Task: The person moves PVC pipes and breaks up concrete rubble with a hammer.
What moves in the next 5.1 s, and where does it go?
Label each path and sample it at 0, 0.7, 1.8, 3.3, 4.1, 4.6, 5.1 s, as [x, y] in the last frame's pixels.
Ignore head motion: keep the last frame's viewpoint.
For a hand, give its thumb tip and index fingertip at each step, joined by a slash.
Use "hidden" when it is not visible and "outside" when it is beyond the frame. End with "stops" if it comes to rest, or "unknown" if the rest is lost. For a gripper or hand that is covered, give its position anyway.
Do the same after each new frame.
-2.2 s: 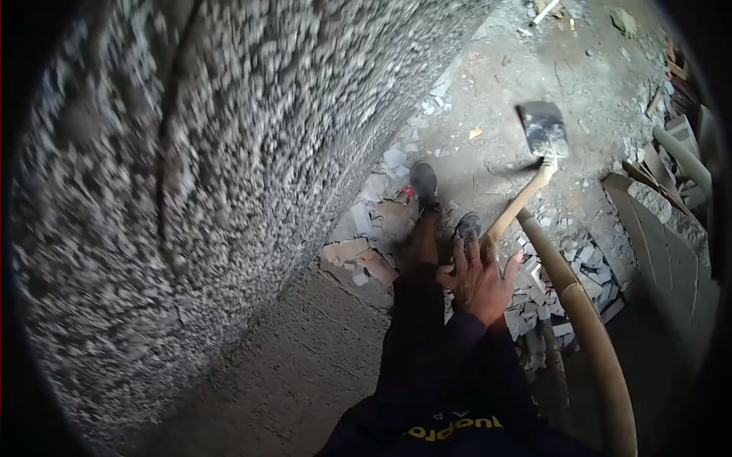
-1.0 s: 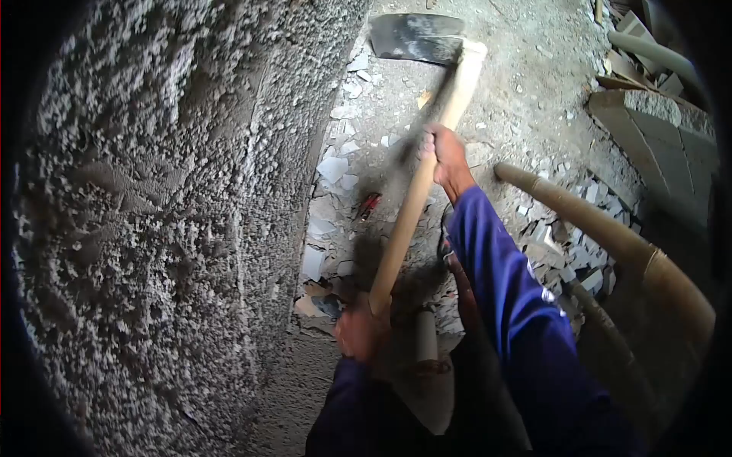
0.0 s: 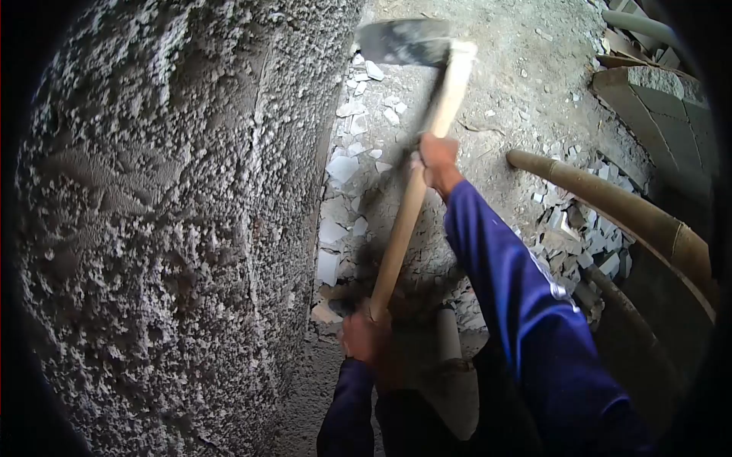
wooden-handled metal hoe: [432, 143] [425, 295] [464, 246] [464, 266] [445, 303] [456, 326] [465, 299]
left hand: [380, 315]/[368, 315] [394, 441]/[382, 434] [412, 400]/[404, 404] [501, 375]/[494, 376] [477, 376]/[474, 375] [485, 407]/[482, 407] [507, 387]/[505, 391]
right hand: [421, 142]/[420, 149] [408, 312]/[414, 311] [448, 255]/[446, 261] [458, 267]/[460, 272] [439, 279]/[438, 283] [453, 323]/[455, 324] [458, 315]/[458, 316]

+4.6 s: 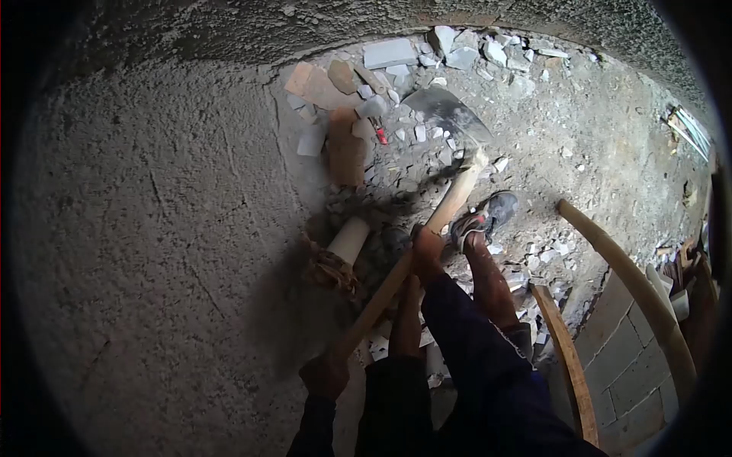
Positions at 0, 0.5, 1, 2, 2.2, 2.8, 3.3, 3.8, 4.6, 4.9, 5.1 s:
wooden-handled metal hoe: [431, 231] [492, 214] [431, 226] [395, 241] [425, 254] [446, 284] [567, 195] [447, 211] [458, 263] [436, 312] [441, 325]
left hand: [346, 358]/[338, 353] [390, 357]/[380, 360] [354, 374]/[343, 369] [348, 384]/[341, 384] [363, 394]/[357, 395] [367, 405]/[360, 406] [459, 289]/[450, 287] [404, 345]/[397, 344] [405, 373]/[405, 374] [370, 409]/[369, 407] [373, 421]/[368, 417]
right hand: [417, 228]/[416, 231] [474, 218]/[473, 219] [410, 235]/[412, 241] [381, 252]/[388, 250] [406, 266]/[408, 264] [425, 289]/[430, 289] [561, 178]/[560, 179] [437, 212]/[438, 215] [448, 257]/[449, 262] [421, 313]/[425, 314] [421, 330]/[425, 329]

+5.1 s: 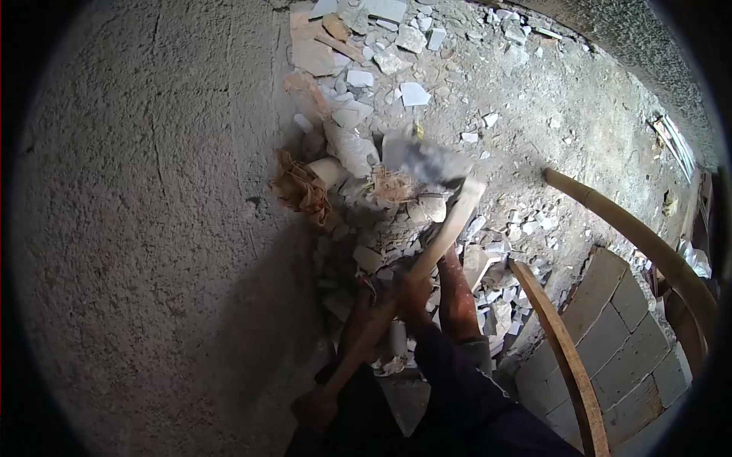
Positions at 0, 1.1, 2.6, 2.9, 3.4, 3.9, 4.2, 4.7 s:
wooden-handled metal hoe: [426, 263] [433, 264] [556, 132] [564, 131] [570, 125] [560, 110] stops
left hand: [333, 390]/[327, 384] [341, 413]/[333, 411] unknown
right hand: [400, 270]/[405, 270] [401, 281]/[404, 281] [651, 200]/[649, 202] [687, 221]/[684, 228] [701, 175]/[688, 172] [421, 21]/[413, 10] [316, 57]/[313, 61] [305, 61]/[309, 60]

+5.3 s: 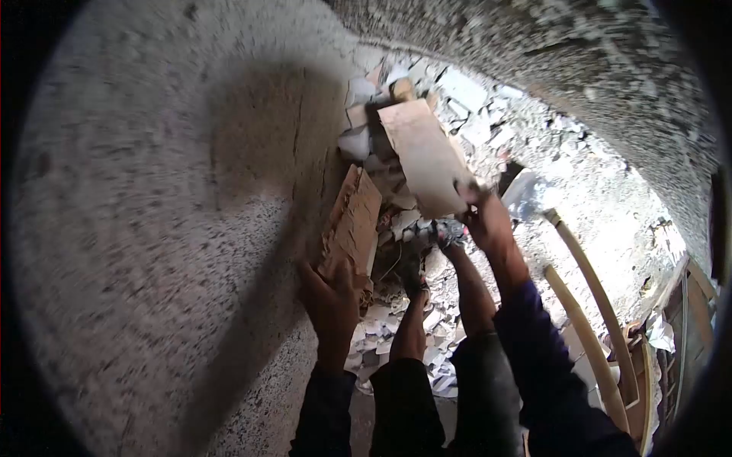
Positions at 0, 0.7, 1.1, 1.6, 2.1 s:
flat beige rectangular sheet: [426, 158] outside outside outside [632, 425]
long torn brown sheet: [351, 226] [413, 387] hidden hidden hidden
left hand: [346, 265]/[315, 255] outside outside outside outside
right hand: [457, 197]/[454, 184] outside/[532, 433] outside outside [619, 435]/[616, 438]

